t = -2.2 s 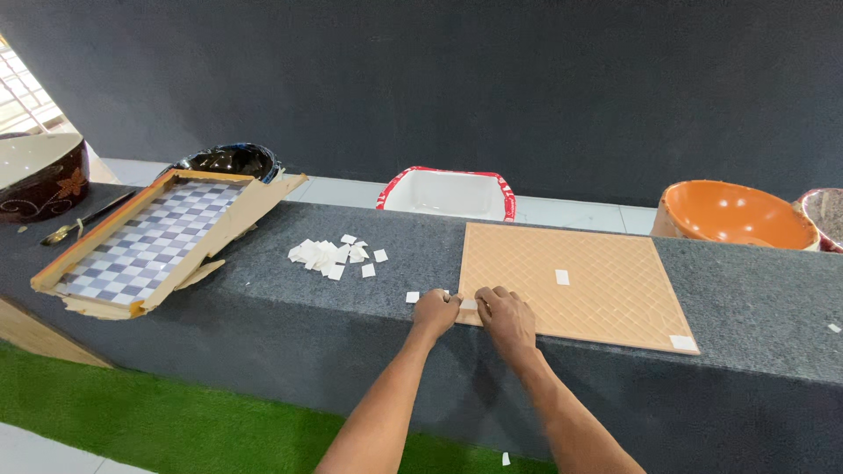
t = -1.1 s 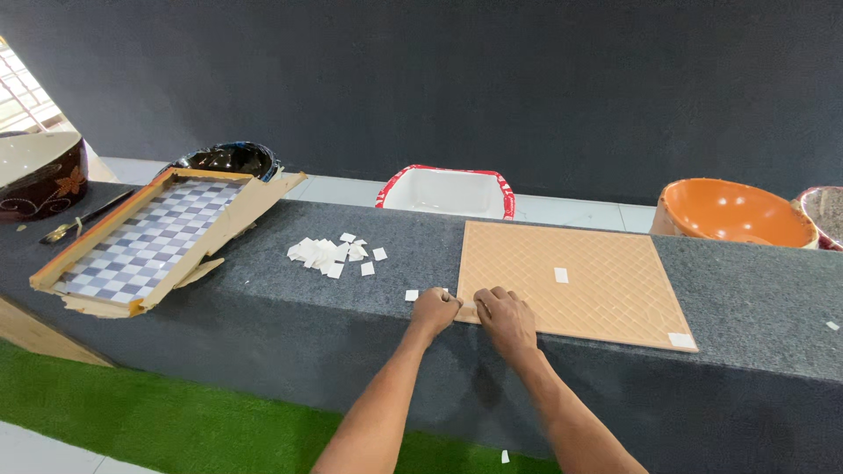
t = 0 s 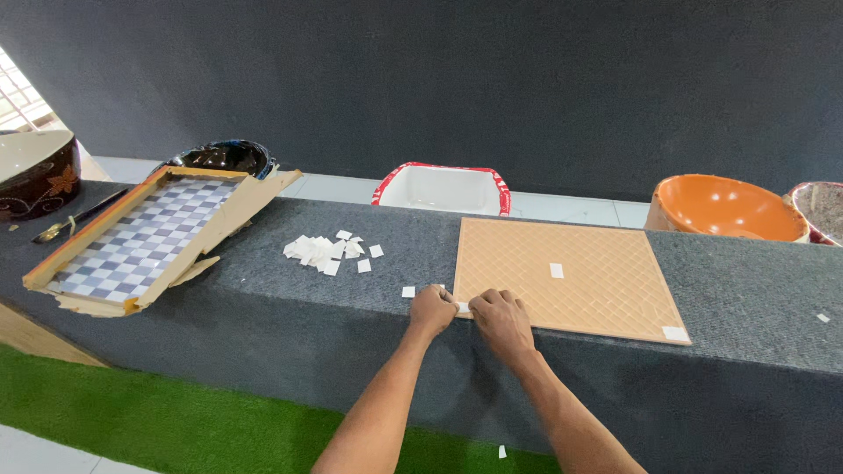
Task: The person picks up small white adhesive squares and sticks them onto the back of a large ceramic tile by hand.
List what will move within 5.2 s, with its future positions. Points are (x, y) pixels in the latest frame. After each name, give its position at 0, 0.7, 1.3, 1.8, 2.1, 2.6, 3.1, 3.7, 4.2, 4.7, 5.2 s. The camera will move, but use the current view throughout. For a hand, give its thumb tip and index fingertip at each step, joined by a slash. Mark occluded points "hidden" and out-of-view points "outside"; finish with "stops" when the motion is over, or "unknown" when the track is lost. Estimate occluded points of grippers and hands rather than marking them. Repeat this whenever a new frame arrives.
left hand: (452, 305)/(455, 304) (454, 306)/(454, 305) (459, 306)/(454, 303) (462, 309)/(453, 308) (463, 312)/(450, 305) (457, 312)/(453, 298) (462, 310)/(452, 299) (470, 314)/(452, 301) (466, 313)/(451, 299) (454, 305)/(451, 304) (470, 299)/(446, 287)

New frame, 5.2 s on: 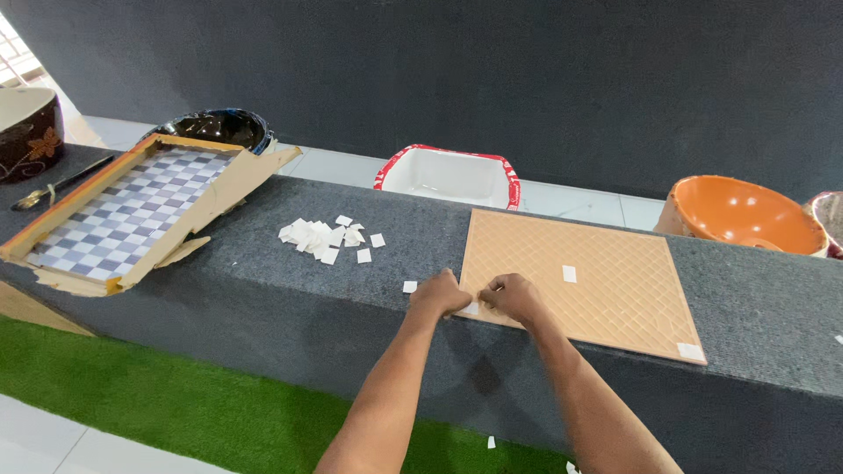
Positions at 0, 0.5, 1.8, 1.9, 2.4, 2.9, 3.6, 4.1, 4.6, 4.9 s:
right hand: (479, 295)/(486, 295) (471, 299)/(482, 298) (466, 311)/(481, 298) (467, 309)/(482, 298) (473, 309)/(481, 296) (474, 307)/(481, 296) (477, 308)/(481, 298) (478, 311)/(481, 298) (468, 312)/(481, 298) (470, 311)/(481, 298)

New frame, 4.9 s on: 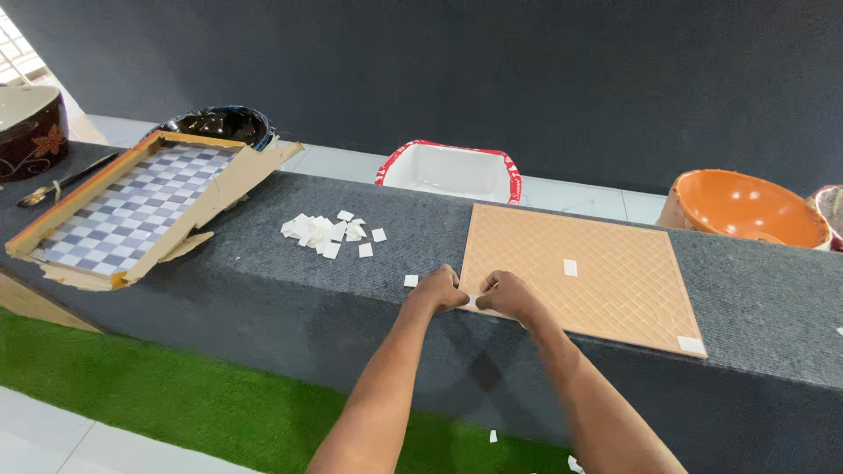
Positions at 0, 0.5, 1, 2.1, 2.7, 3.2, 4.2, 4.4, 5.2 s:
left hand: (466, 302)/(457, 288) (472, 302)/(456, 290) (472, 299)/(455, 290) (463, 301)/(457, 292) (461, 294)/(463, 290) (477, 299)/(460, 290) (473, 297)/(458, 289) (477, 292)/(460, 287) (485, 296)/(458, 281)
right hand: (471, 306)/(483, 293) (475, 304)/(483, 293) (471, 301)/(481, 295) (478, 299)/(482, 299) (486, 292)/(489, 291) (480, 301)/(486, 298) stops

